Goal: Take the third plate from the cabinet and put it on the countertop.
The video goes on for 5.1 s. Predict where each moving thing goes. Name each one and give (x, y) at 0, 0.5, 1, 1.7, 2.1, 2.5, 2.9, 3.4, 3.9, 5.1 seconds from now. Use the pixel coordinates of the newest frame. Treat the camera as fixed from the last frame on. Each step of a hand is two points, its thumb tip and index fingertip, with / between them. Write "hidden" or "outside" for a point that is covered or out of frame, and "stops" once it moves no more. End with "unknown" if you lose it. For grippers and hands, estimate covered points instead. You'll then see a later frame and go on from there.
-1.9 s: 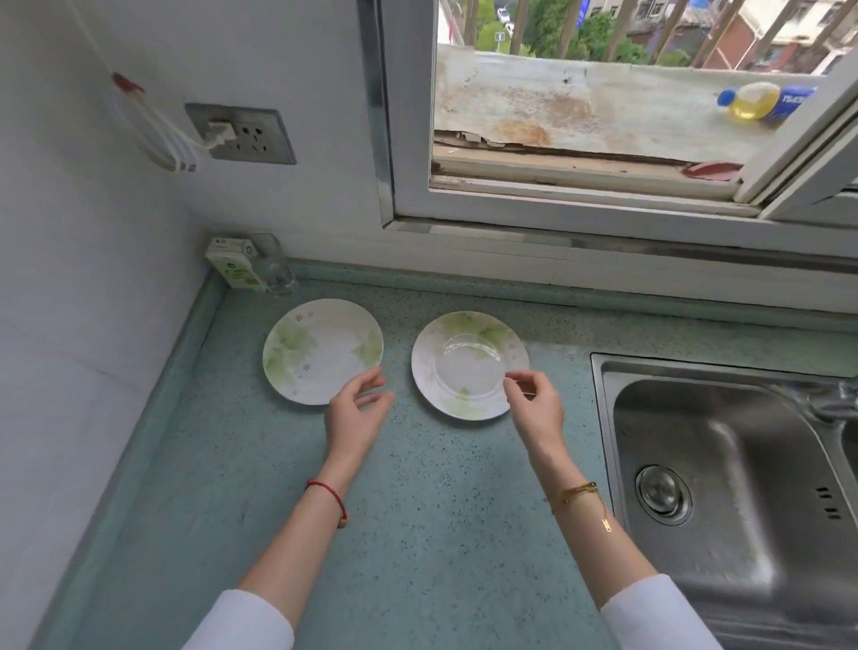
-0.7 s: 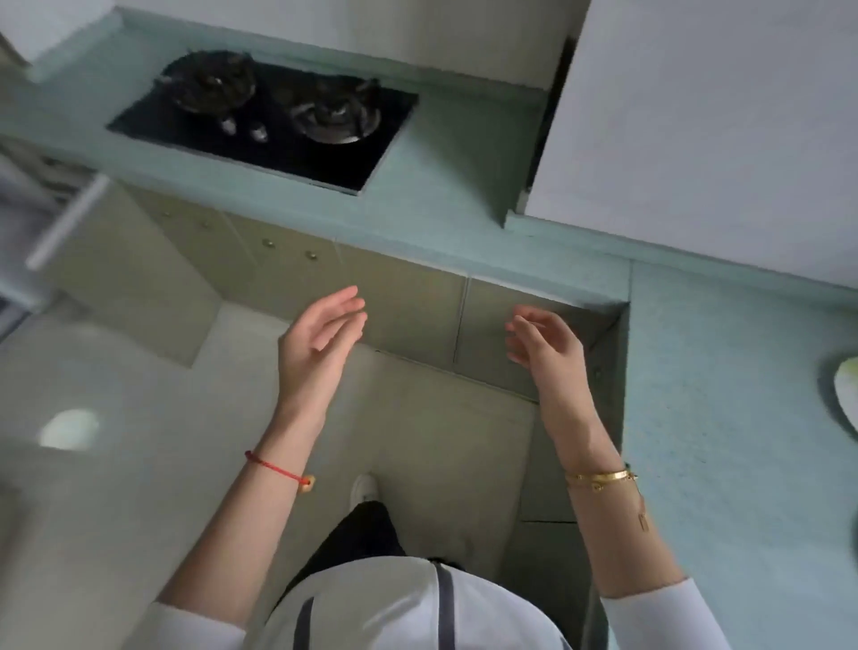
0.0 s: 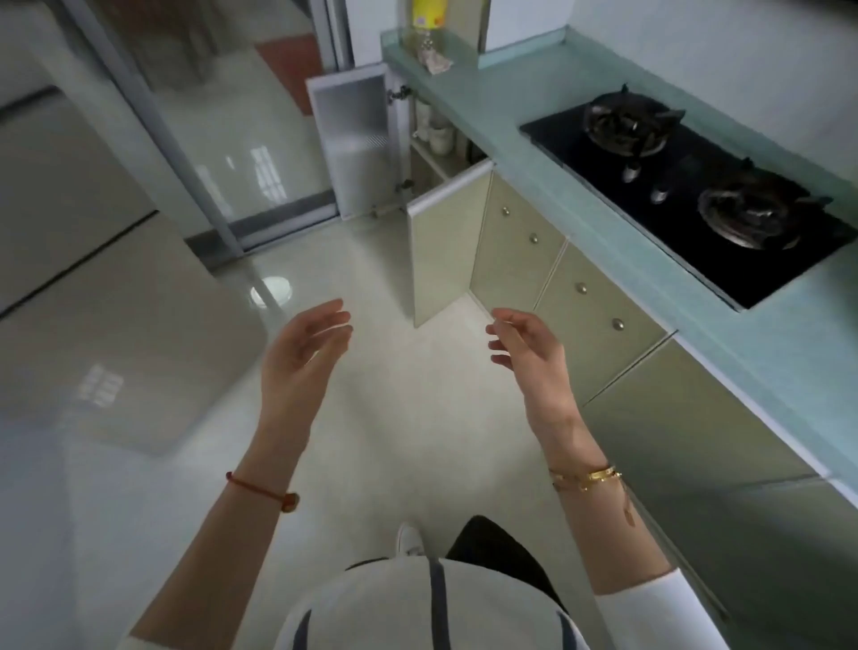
white plate with green leaf pattern: hidden hidden (459, 226) (459, 226) (459, 226) (459, 226) (459, 226) (460, 232) (463, 238) (419, 174)
left hand: (347, 333)/(344, 307) (279, 185)/(274, 165) (256, 80)/(250, 61) (320, 28)/(325, 18) (362, 43)/(369, 39) (394, 98)/(400, 91) (423, 181)/(427, 178) (447, 221)/(451, 218) (448, 228)/(454, 227) (404, 165)/(415, 159)
right hand: (499, 327)/(493, 317) (387, 185)/(385, 179) (351, 90)/(353, 92) (372, 63)/(375, 63) (405, 84)/(408, 89) (427, 134)/(428, 137) (447, 205)/(448, 206) (467, 244)/(471, 246) (470, 250)/(476, 251) (426, 188)/(432, 184)

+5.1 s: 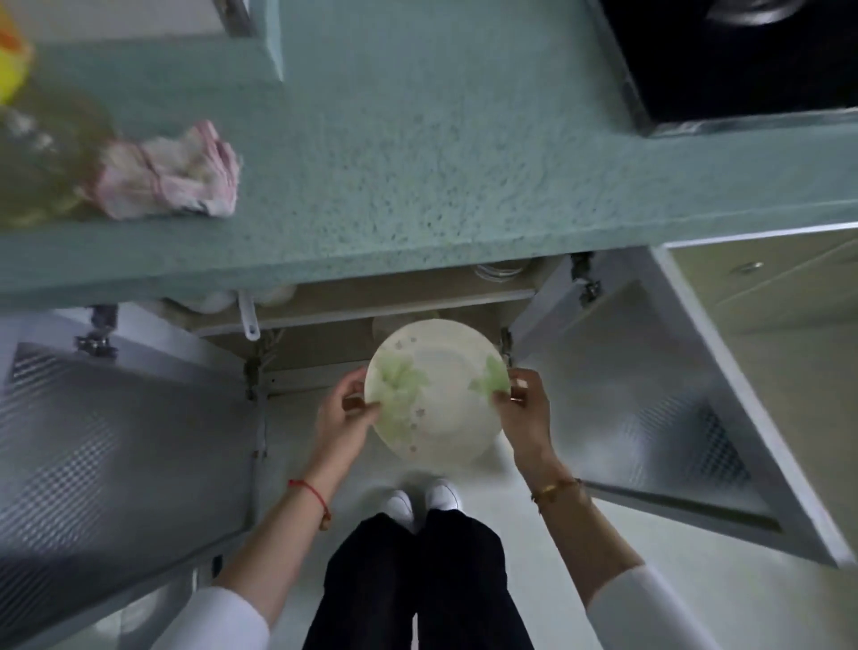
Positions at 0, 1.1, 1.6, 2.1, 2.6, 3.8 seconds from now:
white plate with green leaf pattern: (437, 391) hidden hidden hidden hidden outside

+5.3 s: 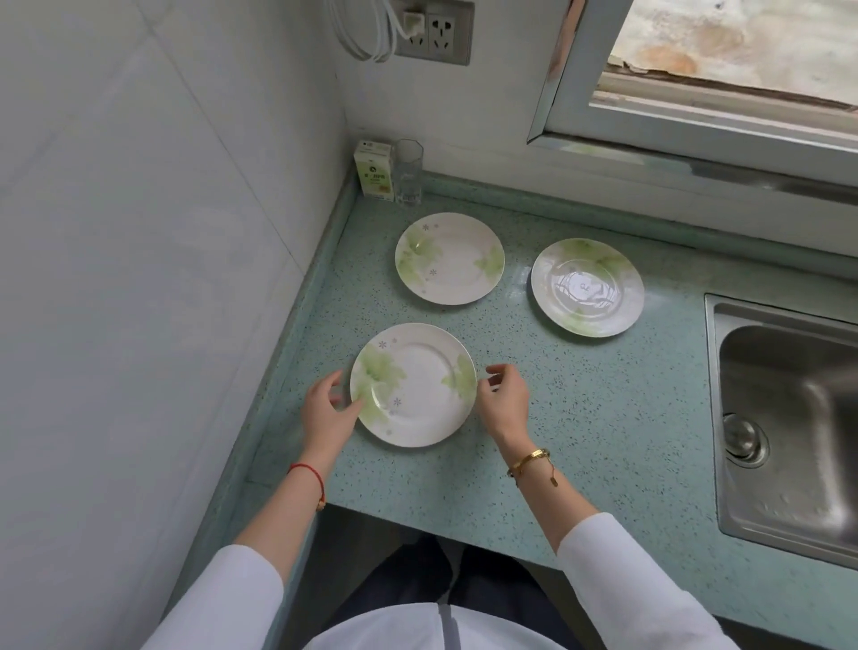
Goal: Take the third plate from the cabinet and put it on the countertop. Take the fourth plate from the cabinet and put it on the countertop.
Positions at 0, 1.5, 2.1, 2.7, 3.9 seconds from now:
white plate with green leaf pattern: (413, 385) outside hidden hidden hidden
right hand: (485, 378)/(488, 370) outside unknown

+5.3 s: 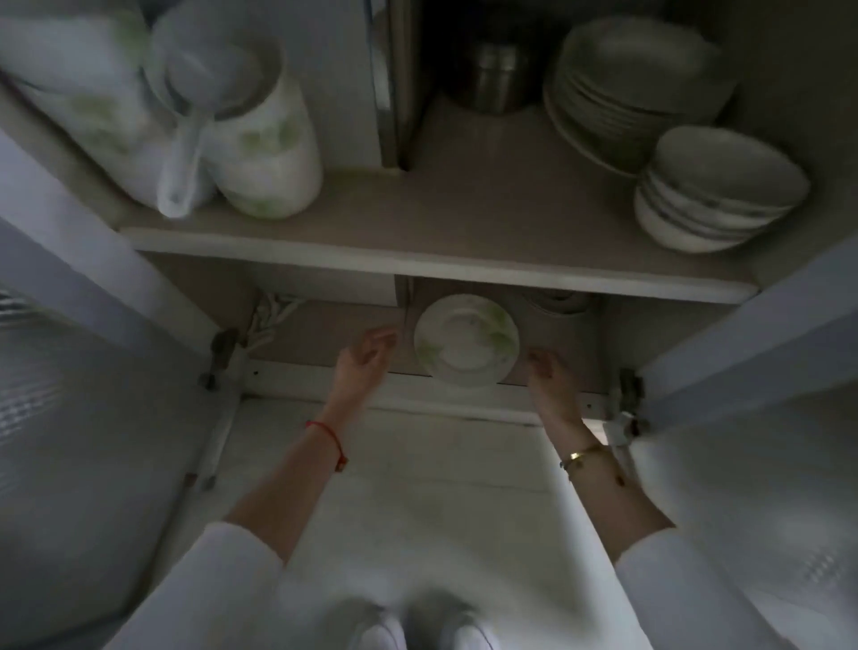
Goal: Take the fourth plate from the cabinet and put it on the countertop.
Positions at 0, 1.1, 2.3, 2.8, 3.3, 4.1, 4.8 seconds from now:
left hand: (389, 345)/(395, 335) (417, 352)/(414, 328) unknown

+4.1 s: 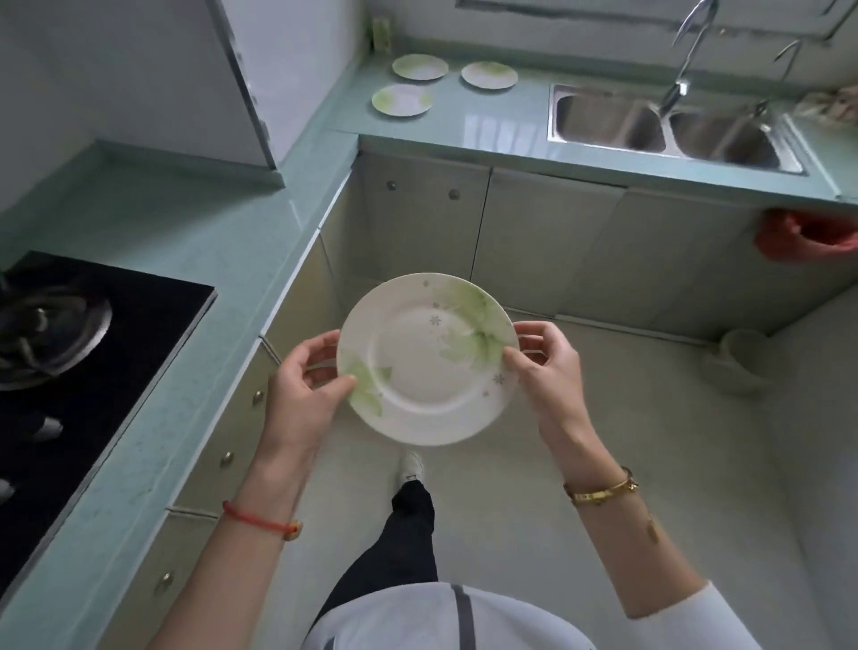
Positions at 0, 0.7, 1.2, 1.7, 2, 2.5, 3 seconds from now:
white plate with green leaf pattern: (428, 358) (467, 151) (492, 93) (482, 86) (478, 96) (479, 104) (480, 108)
left hand: (353, 378)/(344, 335) (418, 157)/(417, 131) (455, 101)/(450, 83) (455, 88)/(449, 78) (452, 97)/(448, 90) (453, 105)/(450, 98) (456, 110)/(451, 103)
right hand: (508, 352)/(507, 333) (520, 153)/(522, 142) (531, 87)/(533, 81) (515, 83)/(516, 81) (507, 96)/(509, 95) (509, 106)/(509, 103) (510, 107)/(510, 106)

